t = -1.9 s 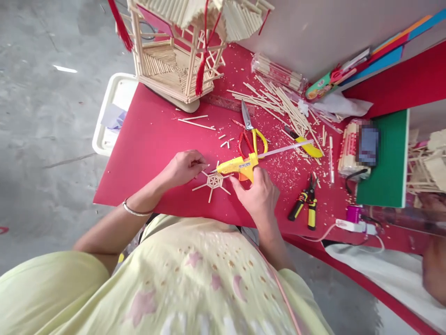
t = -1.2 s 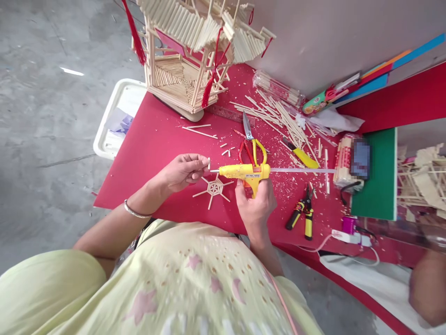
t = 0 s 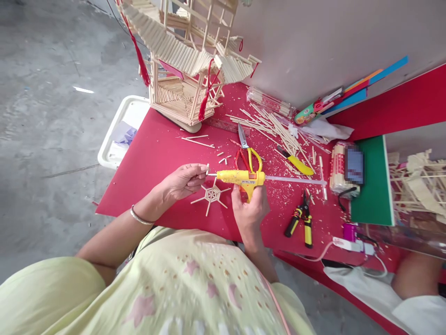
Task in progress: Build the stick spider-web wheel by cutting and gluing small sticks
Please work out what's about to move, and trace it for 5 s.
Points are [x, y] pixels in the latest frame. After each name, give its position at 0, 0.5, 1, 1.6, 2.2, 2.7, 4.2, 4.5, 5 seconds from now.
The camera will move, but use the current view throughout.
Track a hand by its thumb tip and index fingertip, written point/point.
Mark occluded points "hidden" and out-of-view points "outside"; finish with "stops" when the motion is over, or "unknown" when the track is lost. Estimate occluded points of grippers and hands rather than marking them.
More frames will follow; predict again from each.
yellow hot glue gun: [243, 179] [242, 178] [242, 178] [247, 177] [248, 178] [279, 200] stops
short wooden stick piece: [208, 169] [207, 169] [207, 169] [212, 176] [212, 176] [211, 185] hidden hidden hidden
left hand: [208, 168]/[203, 174] [208, 168]/[203, 172] [207, 169]/[203, 172] [211, 177]/[209, 180] [211, 177]/[209, 180] [209, 183]/[210, 184] [209, 186]/[206, 189] stops
right hand: [238, 186]/[248, 184] [238, 187]/[247, 183] [238, 188]/[248, 182] [243, 184]/[253, 181] [242, 187]/[251, 186] [269, 205]/[280, 200] [224, 206]/[219, 200] [225, 206]/[219, 200] unknown

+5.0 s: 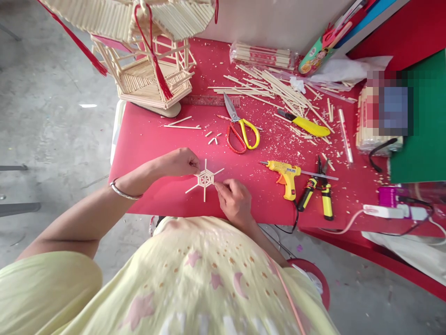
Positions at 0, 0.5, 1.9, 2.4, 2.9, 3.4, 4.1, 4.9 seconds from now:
yellow hot glue gun: [285, 173] [285, 173] [289, 174] [245, 165] [273, 171] stops
stick spider-web wheel: [205, 179] [205, 178] [206, 172] [201, 164] [211, 168] stops
left hand: [196, 173]/[194, 176] [196, 166]/[196, 167] [186, 163]/[187, 166] [184, 159]/[182, 162] [192, 159]/[193, 162] [195, 152]/[198, 153] [195, 153]/[199, 154] [196, 153]/[203, 153]

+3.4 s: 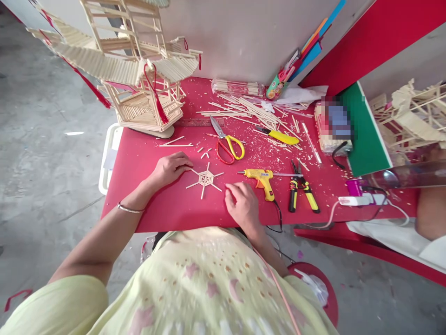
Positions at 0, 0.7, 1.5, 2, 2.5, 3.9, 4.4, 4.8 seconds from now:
long thin wooden stick: [176, 145] [176, 145] [176, 145] [176, 145] [176, 145] [194, 176] [195, 177] [197, 175]
left hand: [190, 166]/[193, 167] [190, 167]/[194, 168] [191, 167]/[197, 167] [191, 167]/[198, 165] [178, 153]/[173, 165] [189, 181]/[191, 183] [190, 181]/[193, 182] [193, 180]/[193, 182]
right hand: [229, 192]/[225, 185] [218, 192]/[217, 190] [212, 197]/[215, 196] [220, 190]/[221, 182] [220, 192]/[218, 184] [216, 188]/[215, 183] stops

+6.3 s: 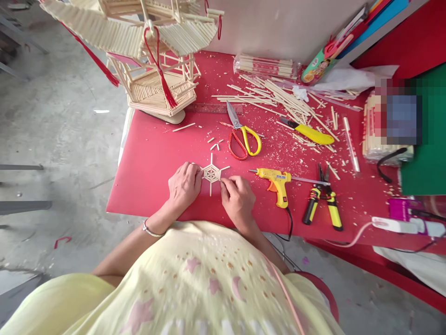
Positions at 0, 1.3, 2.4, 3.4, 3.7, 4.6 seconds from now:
black and yellow cutting pliers: [322, 195] [322, 195] [324, 195] [243, 185] [235, 183] [234, 185]
long thin wooden stick: [204, 167] [195, 162] [251, 166] [219, 157] [221, 157] [226, 164]
left hand: [201, 172]/[199, 174] [193, 166]/[189, 166] [248, 170]/[238, 171] [218, 163]/[215, 163] [217, 164]/[215, 165] [218, 169]/[213, 179]
right hand: [225, 185]/[221, 180] [251, 179]/[247, 159] [310, 198]/[348, 197] [239, 209]/[245, 174] [237, 206]/[242, 171] [236, 203]/[233, 183]

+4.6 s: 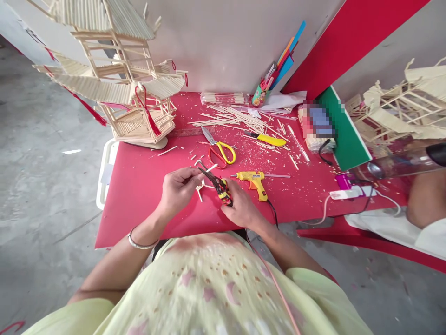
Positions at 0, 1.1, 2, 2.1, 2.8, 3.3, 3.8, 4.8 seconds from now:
black and yellow cutting pliers: [220, 188] [217, 180] [228, 187] [228, 188] [228, 201] [220, 182] [212, 149] [217, 157]
long thin wooden stick: [210, 169] [182, 150] [172, 147] stops
short wooden stick piece: hidden hidden [209, 168] [213, 173] [217, 189] [206, 170] [201, 139] [204, 143]
left hand: [204, 174]/[202, 184] [193, 155]/[194, 155] [212, 171]/[209, 168] [217, 177]/[214, 174] [225, 190]/[220, 189] [211, 172]/[210, 172] [203, 139]/[203, 139] [204, 144]/[202, 140]
right hand: [226, 204]/[219, 187] [217, 203]/[208, 189] [228, 206]/[226, 183] [229, 207]/[231, 180] [230, 213]/[228, 196] [224, 199]/[227, 175] [215, 169]/[218, 159] [220, 177]/[221, 160]

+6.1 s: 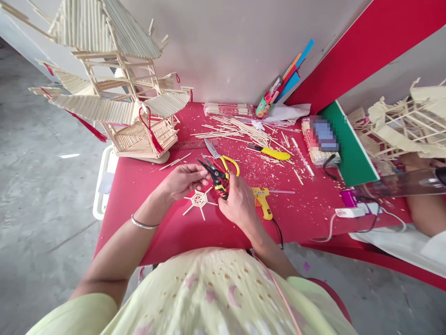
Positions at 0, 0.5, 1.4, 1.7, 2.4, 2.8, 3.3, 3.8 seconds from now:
black and yellow cutting pliers: [220, 180] [219, 179] [211, 175] [209, 169] [207, 167] [208, 167] stops
short wooden stick piece: [208, 172] [207, 171] [199, 164] [198, 158] [195, 159] [196, 156] stops
left hand: [208, 173]/[206, 174] [207, 172]/[205, 173] [204, 164]/[202, 166] [202, 157]/[197, 160] [199, 156]/[196, 159] [199, 155]/[196, 157] stops
right hand: [225, 196]/[228, 175] [224, 196]/[228, 173] [215, 193]/[219, 170] [214, 186]/[217, 163] [211, 184]/[215, 158] [211, 182]/[213, 165] [215, 182]/[220, 157] [214, 181]/[217, 159]

